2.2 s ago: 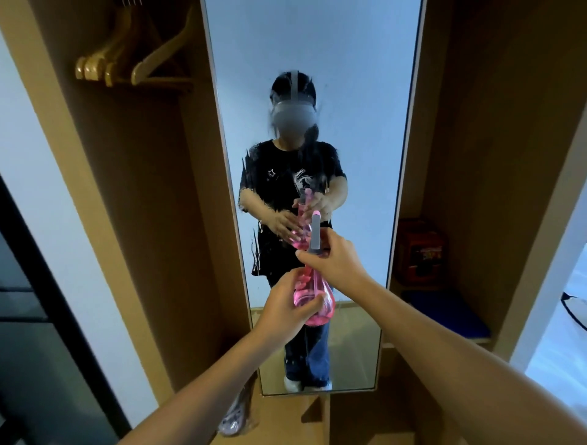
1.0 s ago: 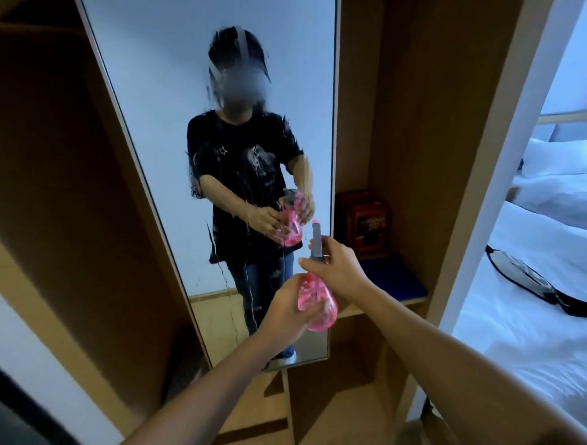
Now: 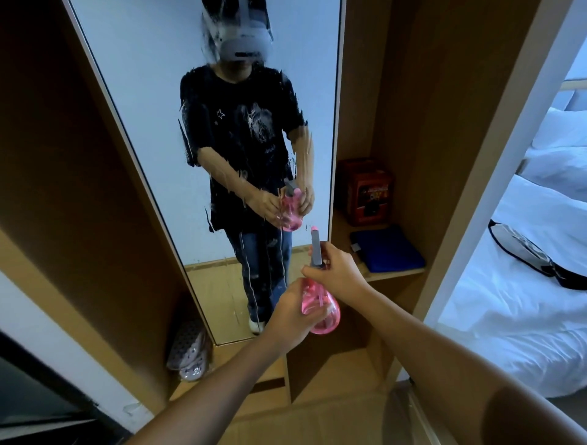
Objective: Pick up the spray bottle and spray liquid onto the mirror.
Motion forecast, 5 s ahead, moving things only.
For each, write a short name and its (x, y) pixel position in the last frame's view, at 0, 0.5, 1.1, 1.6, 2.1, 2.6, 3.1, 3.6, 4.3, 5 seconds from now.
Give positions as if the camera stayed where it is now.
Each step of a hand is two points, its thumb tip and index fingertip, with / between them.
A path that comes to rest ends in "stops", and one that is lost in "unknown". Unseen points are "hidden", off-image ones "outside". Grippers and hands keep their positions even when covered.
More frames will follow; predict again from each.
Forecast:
pink spray bottle: (318, 294) (294, 300) (272, 303) (259, 305) (240, 309) (214, 316) (213, 334) (214, 355) (217, 366) (238, 371)
left hand: (331, 304)/(321, 282) (306, 311)/(299, 287) (287, 310)/(280, 288) (273, 313)/(264, 288) (255, 317)/(243, 292) (229, 324)/(218, 299) (229, 341)/(218, 319) (229, 363)/(214, 331) (230, 372)/(221, 348) (253, 378)/(242, 353)
right hand: (301, 265)/(309, 255) (275, 273)/(284, 264) (251, 277)/(260, 263) (236, 279)/(250, 270) (216, 286)/(227, 272) (188, 293)/(202, 280) (186, 311)/(196, 292) (181, 331)/(197, 308) (190, 338)/(202, 325) (208, 345)/(228, 327)

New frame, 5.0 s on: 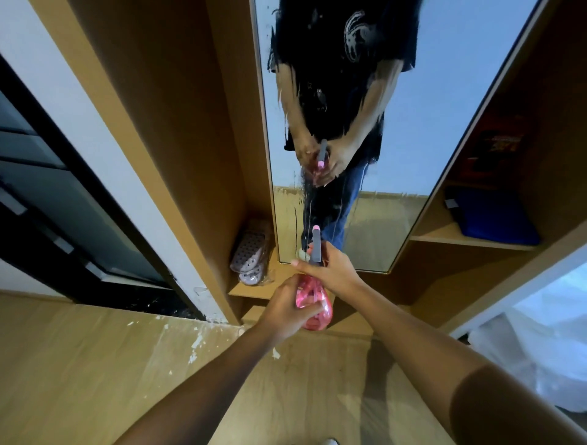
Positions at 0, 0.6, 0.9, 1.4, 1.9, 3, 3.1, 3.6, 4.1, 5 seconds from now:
pink spray bottle: (313, 291) (348, 299) (365, 300) (387, 304) (393, 316) (368, 316) (368, 318) (354, 319) (329, 316) (294, 318)
left hand: (326, 301)/(317, 276) (357, 313)/(351, 288) (374, 315)/(372, 288) (395, 320)/(396, 296) (403, 331)/(399, 308) (380, 330)/(373, 309) (379, 331)/(371, 311) (365, 331)/(358, 309) (342, 325)/(334, 307) (305, 326)/(294, 306)
right hand: (291, 260)/(307, 249) (334, 269)/(345, 262) (355, 269)/(363, 265) (378, 271)/(387, 266) (383, 283)/(391, 282) (358, 290)/(367, 286) (358, 292)/(365, 288) (340, 293)/(350, 288) (316, 292)/(327, 290) (276, 298)/(287, 290)

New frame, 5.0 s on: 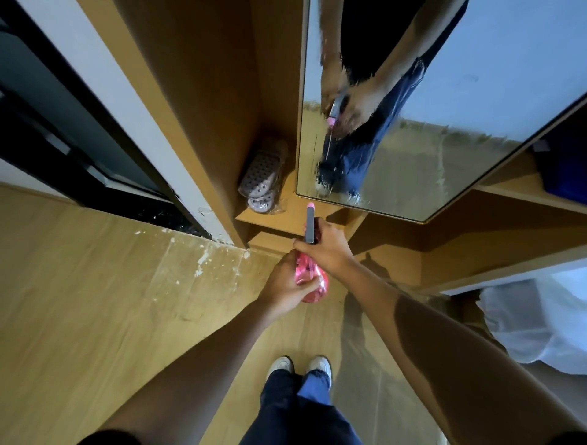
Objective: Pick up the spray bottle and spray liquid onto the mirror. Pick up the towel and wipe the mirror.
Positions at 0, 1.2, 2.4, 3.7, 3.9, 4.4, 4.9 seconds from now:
pink spray bottle: (310, 266) (402, 248) outside (543, 117) stops
left hand: (321, 276)/(311, 252) (411, 267)/(404, 235) outside (536, 142)/(517, 120) (536, 149)/(502, 119) outside (574, 202)/(576, 168)
right hand: (291, 241)/(305, 233) (390, 208)/(410, 208) outside (547, 113)/(545, 101) (549, 117)/(552, 99) outside outside

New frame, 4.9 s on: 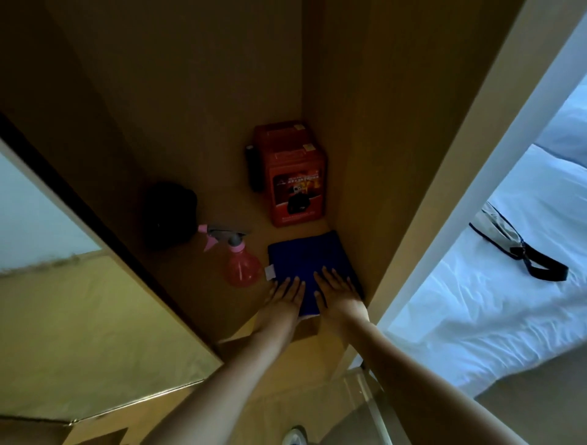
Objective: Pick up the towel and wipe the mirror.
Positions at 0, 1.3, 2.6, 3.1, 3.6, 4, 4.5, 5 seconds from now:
blue towel: (310, 269) (317, 280) hidden hidden hidden hidden hidden hidden
left hand: (309, 310)/(300, 276) (314, 277)/(315, 275) unknown
right hand: (318, 288)/(317, 267) (345, 290)/(337, 288) unknown

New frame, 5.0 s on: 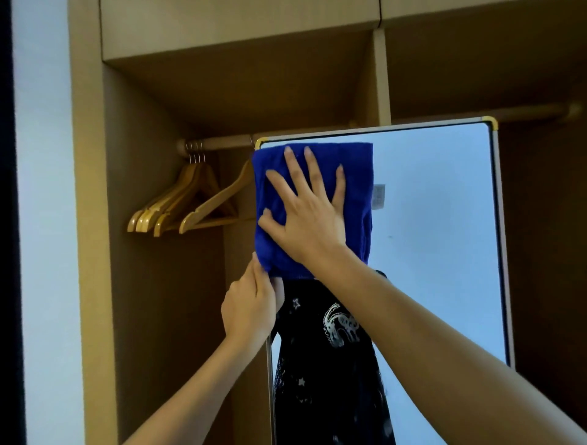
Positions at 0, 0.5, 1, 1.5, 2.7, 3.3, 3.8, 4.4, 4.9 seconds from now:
blue towel: (314, 209) (320, 239) (321, 207) (406, 203) (393, 195) (476, 238) (472, 247) (469, 275) (473, 192)
left hand: (259, 256)/(267, 265) (246, 254)/(271, 294) (260, 257)/(275, 278) (259, 253)/(271, 264) (261, 236)/(271, 247) (275, 236)/(266, 231) (279, 238)/(264, 232) (279, 241)/(265, 238) (279, 241)/(261, 229)
right hand: (266, 209)/(270, 169) (274, 239)/(274, 192) (277, 199)/(277, 160) (359, 189)/(364, 149) (348, 183)/(350, 143) (428, 223)/(437, 183) (423, 229)/(430, 190) (417, 260)/(423, 219) (425, 170)/(438, 132)

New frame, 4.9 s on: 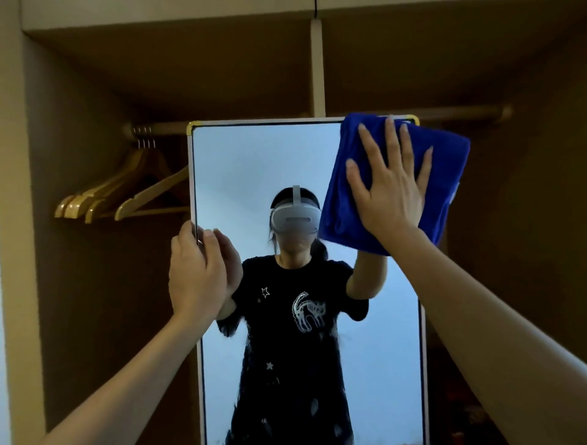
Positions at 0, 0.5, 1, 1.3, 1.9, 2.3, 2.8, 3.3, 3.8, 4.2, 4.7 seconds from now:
blue towel: (394, 185) (348, 206) (342, 330) (346, 348) (374, 320) (385, 400) (383, 350) (384, 350) (377, 388) (369, 337) (365, 362)
left hand: (208, 229)/(195, 217) (201, 230)/(190, 216) (200, 246)/(196, 237) (211, 298)/(204, 287) (232, 346)/(202, 326) (244, 367)/(211, 335) (267, 361)/(235, 323) (348, 382)/(348, 320) (347, 411)/(342, 358) (341, 358)/(331, 307) (245, 361)/(227, 319)
right hand: (351, 162)/(366, 126) (303, 190)/(312, 151) (298, 322)/(302, 282) (301, 339)/(307, 300) (332, 307)/(340, 270) (342, 390)/(347, 352) (341, 336)/(344, 300) (372, 337)/(375, 303) (361, 377)/(360, 341) (348, 326)/(350, 290) (322, 361)/(332, 317)

